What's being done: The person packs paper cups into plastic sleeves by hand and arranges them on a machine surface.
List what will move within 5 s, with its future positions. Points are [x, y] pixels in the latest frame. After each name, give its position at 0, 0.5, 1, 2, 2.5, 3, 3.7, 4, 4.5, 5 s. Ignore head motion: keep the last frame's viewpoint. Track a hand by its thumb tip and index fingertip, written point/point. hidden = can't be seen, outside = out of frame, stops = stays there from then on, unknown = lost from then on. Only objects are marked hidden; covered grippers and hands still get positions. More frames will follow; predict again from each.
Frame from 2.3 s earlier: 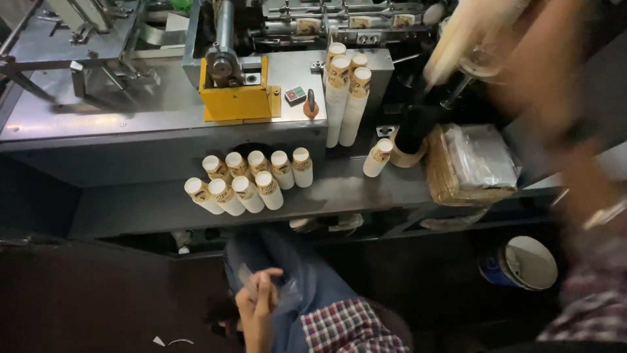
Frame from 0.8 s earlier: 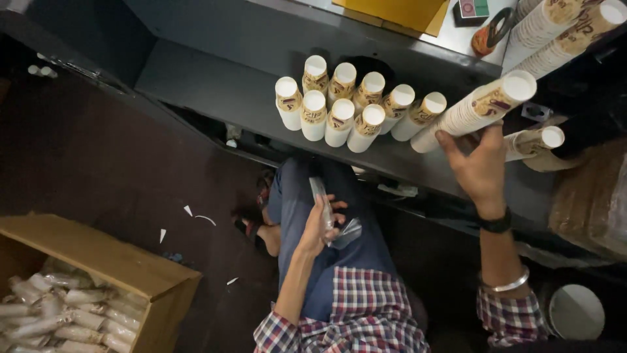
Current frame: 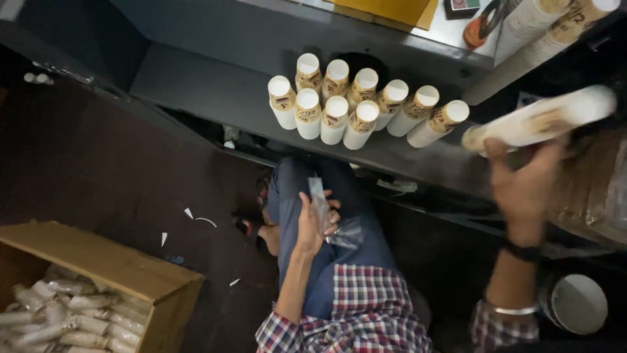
short stack of paper cups: [540, 124] [540, 124] [530, 130] [502, 150] [510, 138] stops
short stack of paper cups: hidden [468, 135] [477, 126] stops
clear plastic sleeve: [329, 216] [333, 217] [332, 212] [335, 230] [331, 235] [318, 242] [371, 230] [394, 231] [358, 245] [369, 235]
left hand: [299, 192]/[330, 192] [312, 194]/[328, 194] [308, 195]/[329, 185] [329, 214]/[335, 212] [323, 216]/[335, 231] [319, 224]/[327, 223] [375, 229]/[371, 233] [386, 247]/[380, 245] [364, 216]/[375, 218] [364, 213]/[368, 215]
right hand: [484, 139]/[532, 114] [452, 145]/[486, 123] [486, 125]/[521, 100] [480, 153]/[504, 147] [557, 116]/[596, 93] unknown

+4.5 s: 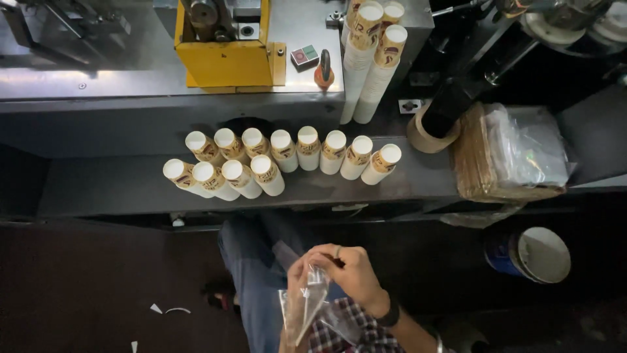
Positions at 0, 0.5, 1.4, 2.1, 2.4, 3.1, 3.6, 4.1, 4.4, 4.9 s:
short stack of paper cups: [381, 164] [381, 164] [381, 164] [381, 164] [381, 164] [381, 164] [381, 164] [356, 276] [322, 351] [301, 350]
clear plastic sleeve: [308, 294] [313, 281] [310, 291] [305, 294] [299, 290] [293, 310] [389, 226] [358, 280] [317, 333] [297, 341]
left hand: [312, 261]/[325, 258] [305, 260]/[310, 260] [312, 265]/[316, 265] [309, 281]/[312, 277] [311, 277]/[309, 273] [315, 292]/[312, 293] [374, 212]/[378, 214] [348, 240]/[352, 237] [321, 297]/[318, 294] [267, 339]/[270, 323]
right hand: [312, 258]/[312, 248] [326, 255]/[323, 251] [320, 256]/[313, 256] [331, 256]/[331, 273] [321, 269]/[312, 270] [316, 294]/[316, 299] [402, 198]/[401, 197] [366, 238]/[364, 235] [319, 315]/[314, 327] [285, 321]/[271, 296]

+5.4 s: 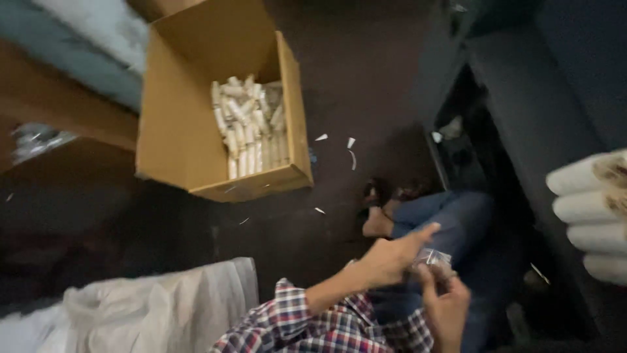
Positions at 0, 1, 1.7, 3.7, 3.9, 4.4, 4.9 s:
clear plastic sleeve: [431, 263] [524, 332] outside hidden hidden hidden hidden
left hand: [412, 264]/[425, 224] [525, 324]/[520, 336] outside [389, 201]/[395, 209] [482, 266]/[484, 260] outside outside
right hand: [427, 268]/[432, 259] outside outside outside outside outside outside

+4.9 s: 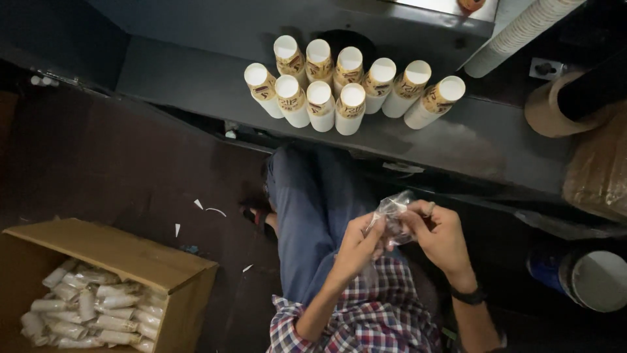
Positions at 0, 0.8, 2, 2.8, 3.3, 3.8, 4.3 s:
clear plastic sleeve: [390, 221] [373, 191] [385, 205] [374, 215] [351, 220] [371, 247] [423, 118]
left hand: [388, 221]/[394, 227] [360, 232]/[343, 194] [370, 216]/[385, 224] [368, 207]/[373, 207] [376, 211]/[382, 209] [391, 260]/[391, 249] [446, 122]/[444, 111]
right hand: [403, 213]/[399, 214] [409, 205]/[404, 202] [405, 194]/[403, 192] [395, 209]/[396, 209] [391, 204]/[382, 195] [387, 248]/[383, 249] [473, 88]/[469, 79]

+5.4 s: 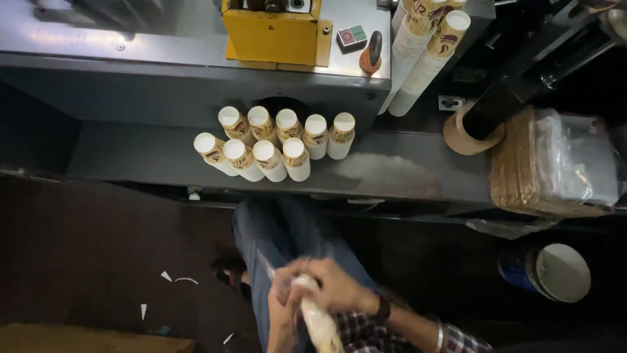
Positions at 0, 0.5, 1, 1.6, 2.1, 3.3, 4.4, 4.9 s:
short stack of paper cups: [341, 135] [341, 135] [341, 135] [341, 135] [341, 135] [323, 321] hidden hidden
clear plastic sleeve: hidden hidden [306, 275] [310, 281] [333, 320] [325, 307] hidden hidden
right hand: [302, 271]/[296, 260] [286, 273]/[281, 257] [321, 257]/[314, 243] [328, 241]/[322, 250] [342, 296]/[351, 293] [322, 311]/[318, 307] [581, 154]/[586, 156] [618, 145]/[622, 141]

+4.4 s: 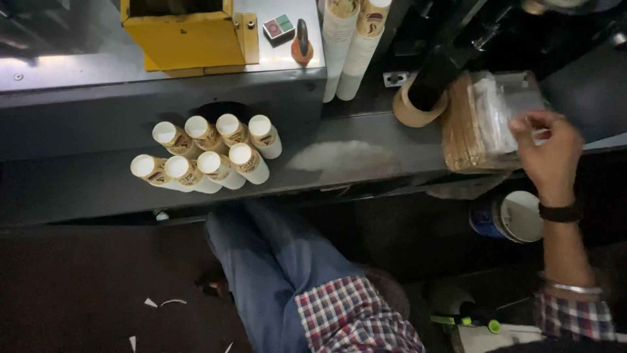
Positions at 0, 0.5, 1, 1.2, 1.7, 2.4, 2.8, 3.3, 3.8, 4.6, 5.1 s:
short stack of paper cups: [249, 164] [249, 164] [249, 164] [249, 164] [249, 164] [249, 164] [249, 164] [249, 164] [249, 164] [262, 210] [292, 331]
clear plastic sleeve: hidden [526, 116] [327, 238] [286, 260] [289, 253] [283, 267] [291, 311] [249, 311] [290, 339] [238, 223] [288, 317]
right hand: [523, 121]/[528, 122] [554, 107]/[557, 102] [357, 255]/[348, 250] [308, 297]/[307, 270] [333, 247]/[329, 247] [336, 228]/[329, 232] [301, 277]/[288, 269] [293, 259]/[295, 273] [308, 322]/[313, 317] [269, 188]/[266, 180] [284, 322]/[289, 327]

